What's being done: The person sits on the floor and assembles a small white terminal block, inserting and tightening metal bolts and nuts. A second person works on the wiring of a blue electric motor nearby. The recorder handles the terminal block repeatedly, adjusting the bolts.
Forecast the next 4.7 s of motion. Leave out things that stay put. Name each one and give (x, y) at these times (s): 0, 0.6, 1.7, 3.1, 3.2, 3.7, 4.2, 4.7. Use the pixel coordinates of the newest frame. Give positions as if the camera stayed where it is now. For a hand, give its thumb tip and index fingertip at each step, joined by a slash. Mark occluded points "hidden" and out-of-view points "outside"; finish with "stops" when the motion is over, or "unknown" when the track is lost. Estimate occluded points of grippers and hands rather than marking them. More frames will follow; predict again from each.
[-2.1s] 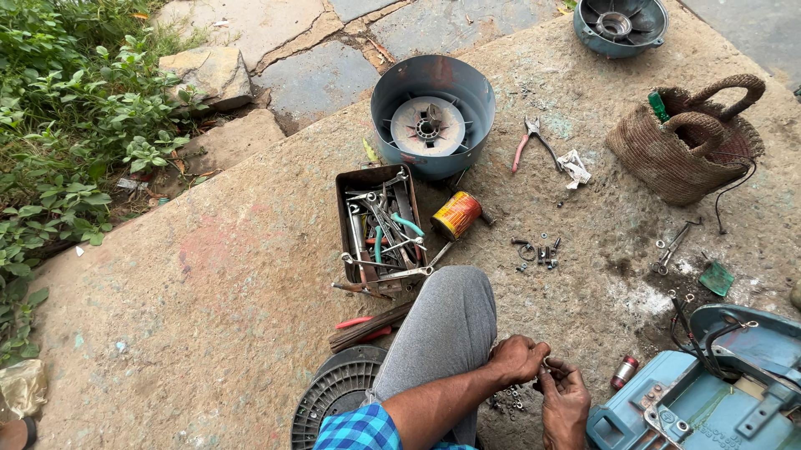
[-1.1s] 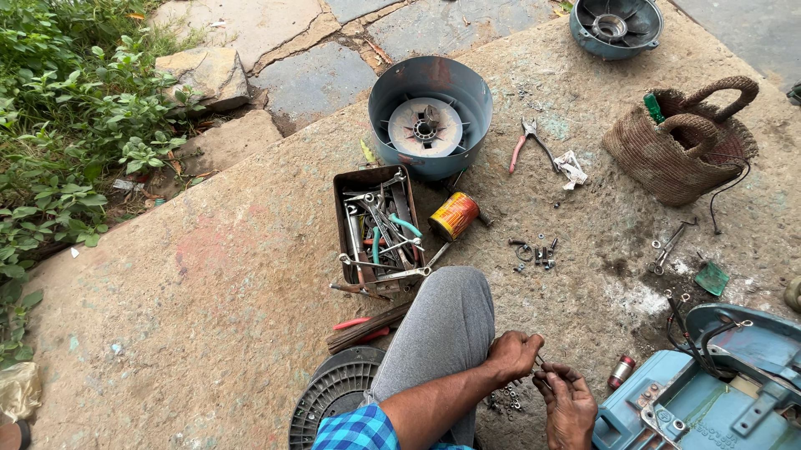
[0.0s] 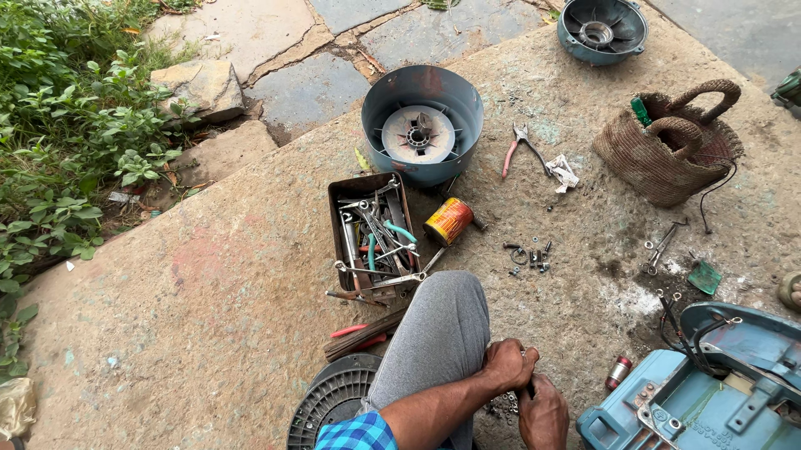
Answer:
white terminal block with metal studs: (524, 356) hidden (519, 401) (509, 387) (505, 383) (510, 398) (503, 386) (524, 378)
left hand: (536, 353)/(521, 358) (538, 361)/(522, 367) (538, 383)/(523, 379) (528, 375)/(510, 373) (522, 368)/(507, 375) (529, 386)/(513, 381) (521, 375)/(504, 375) (535, 347)/(528, 354)
right hand: (520, 382)/(525, 383) (523, 387)/(519, 398) (504, 408)/(504, 414) (504, 408)/(503, 411) (508, 406)/(510, 405) (500, 411)/(496, 414) (508, 410)/(504, 405) (511, 410)/(512, 410)

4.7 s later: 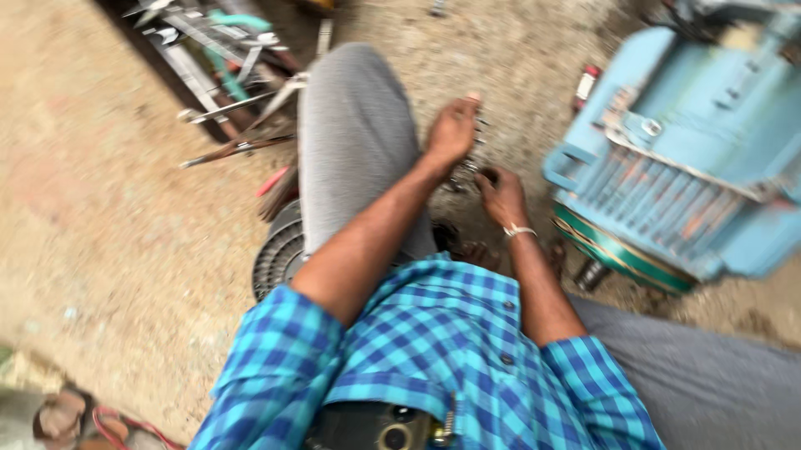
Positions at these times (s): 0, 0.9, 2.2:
white terminal block with metal studs: (478, 129) (513, 102) (506, 137)
left hand: (480, 87)/(476, 99) (531, 82)/(523, 57) outside
right hand: (473, 168)/(475, 167) (503, 135)/(500, 109) (496, 142)/(504, 137)

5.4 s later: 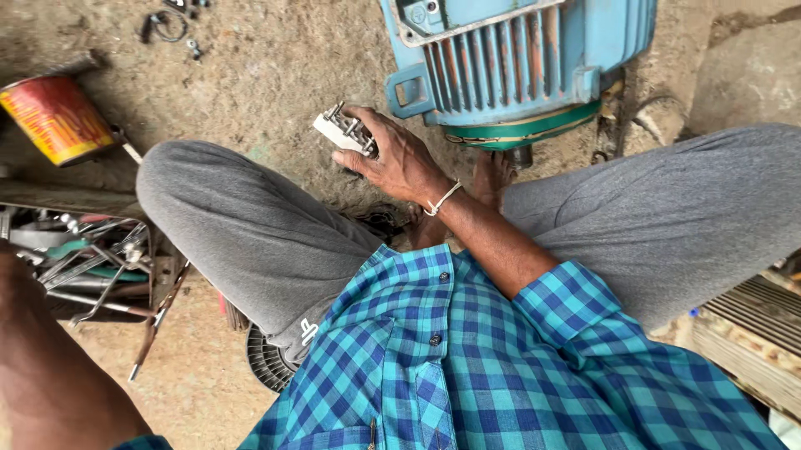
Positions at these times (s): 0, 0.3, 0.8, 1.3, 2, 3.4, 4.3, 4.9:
white terminal block with metal studs: (345, 130) (308, 128) (274, 140) (312, 163) (273, 104) (299, 94) (319, 100) (319, 98)
small silver open-ended wrench: hidden outside (289, 70) (344, 98) (328, 111) (349, 126) (364, 109) (366, 136)
left hand: (35, 226)/(20, 209) (43, 228)/(27, 204) (207, 131)/(283, 98) (248, 133)/(325, 121) (212, 99)/(255, 69) (264, 80)/(282, 72) (296, 68)/(314, 80) (309, 71)/(328, 80)
right hand: (335, 157)/(351, 105) (312, 169)/(309, 92) (306, 165)/(297, 114) (331, 95)/(332, 98) (341, 124)/(331, 99) (343, 105)/(331, 118) (355, 119)/(350, 106) (344, 127)/(345, 127)

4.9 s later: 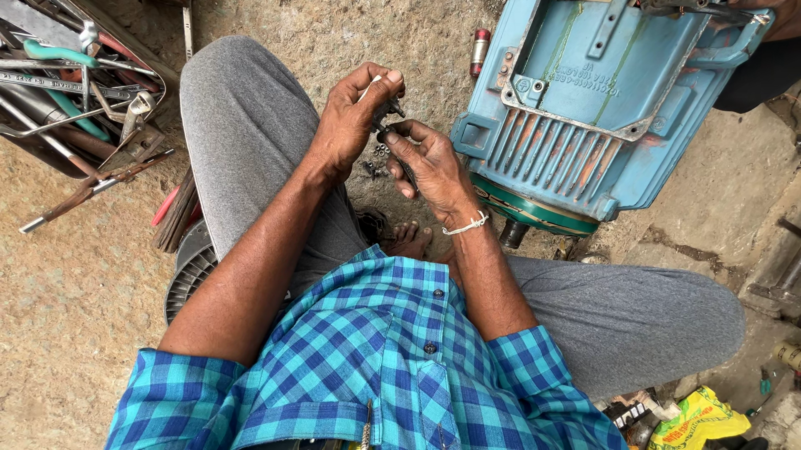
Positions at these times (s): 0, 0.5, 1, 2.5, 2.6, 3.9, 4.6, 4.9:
white terminal block with metal studs: (383, 103) (379, 105) (395, 102) (400, 115) (398, 113) (398, 113) (390, 118) (378, 109)
small silver open-ended wrench: (398, 155) (399, 141) (410, 137) (419, 134) (418, 135) (424, 139) (408, 146) (408, 164)
left hand: (393, 78)/(397, 94) (384, 70)/(372, 86) (401, 99)/(399, 99) (402, 83)/(393, 112) (398, 80)/(392, 112) (398, 85)/(388, 116) (395, 93)/(372, 121) (370, 67)/(371, 115)
right hand: (389, 137)/(383, 137) (391, 143)/(397, 128) (401, 136)/(410, 129) (393, 133)/(403, 128) (395, 131)/(403, 127) (398, 127)/(401, 125) (395, 140)/(402, 138) (388, 151)/(392, 163)

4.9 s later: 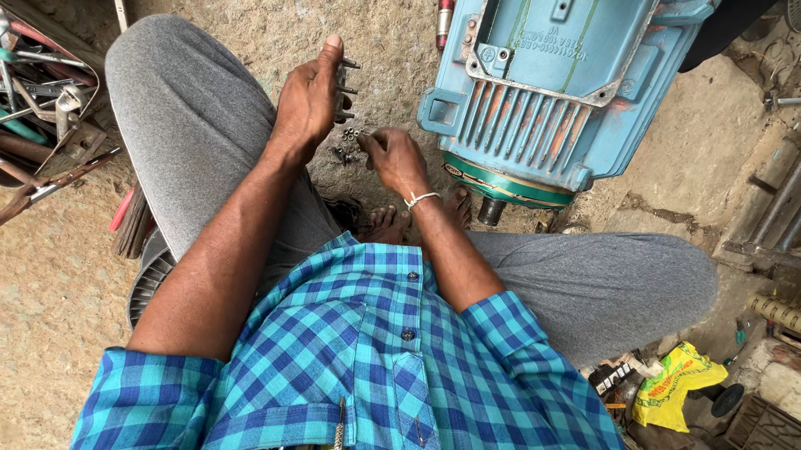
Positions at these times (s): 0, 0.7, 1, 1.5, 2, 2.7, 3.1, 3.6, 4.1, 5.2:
white terminal block with metal studs: (342, 87) (337, 81) (326, 64) (115, 75) (120, 99) (164, 48) (320, 60) (337, 65) (353, 78) (366, 94)
small silver open-ended wrench: (378, 144) (382, 180) hidden hidden hidden hidden (404, 142) (385, 144) (392, 146) (393, 118)
left hand: (328, 42)/(336, 95) (316, 34)/(333, 87) (285, 23)/(333, 51) (10, 78)/(164, 49) (7, 95)/(157, 79) (61, 16)/(207, 17) (262, 20)/(341, 18) (285, 29)/(361, 30) (314, 37)/(376, 56) (330, 45)/(367, 75)
right hand: (357, 132)/(363, 144) (355, 135)/(356, 138) (361, 143)/(362, 136) (346, 115)/(343, 79) (326, 78)/(304, 27) (358, 142)/(347, 112) (392, 121)/(390, 108) (376, 120)/(376, 120) (380, 123)/(385, 123) (369, 122)/(379, 96)

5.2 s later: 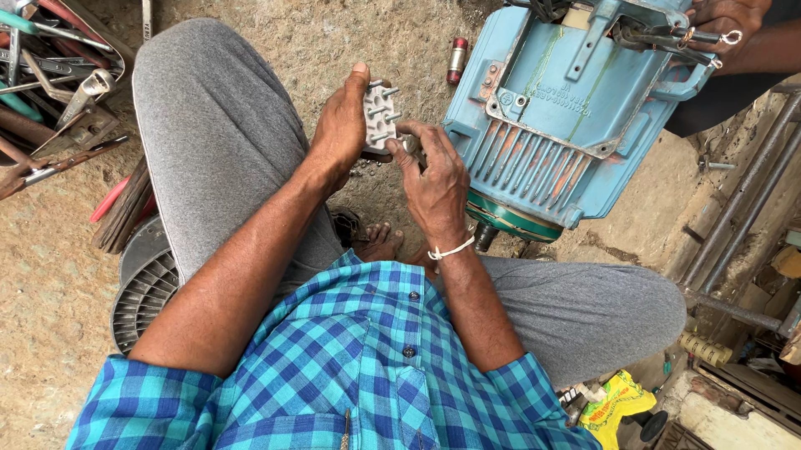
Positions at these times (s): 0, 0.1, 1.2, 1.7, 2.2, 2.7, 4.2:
white terminal block with metal studs: (379, 117) (377, 118) (368, 121) (370, 127) (356, 119) (350, 119) (338, 127)
small silver open-ended wrench: (411, 146) (416, 153) (424, 145) (431, 142) (419, 151) (401, 141) (384, 144)
left hand: (354, 69)/(381, 100) (346, 67)/(378, 88) (350, 69)/(374, 95) (349, 75)/(373, 102) (337, 67)/(366, 95) (325, 70)/(347, 95) (327, 76)/(336, 98)
right hand: (387, 147)/(400, 124) (407, 145)/(409, 120) (397, 144)/(413, 137) (396, 147)/(411, 140) (392, 141)/(406, 144) (380, 144)/(395, 147) (359, 146)/(359, 144)

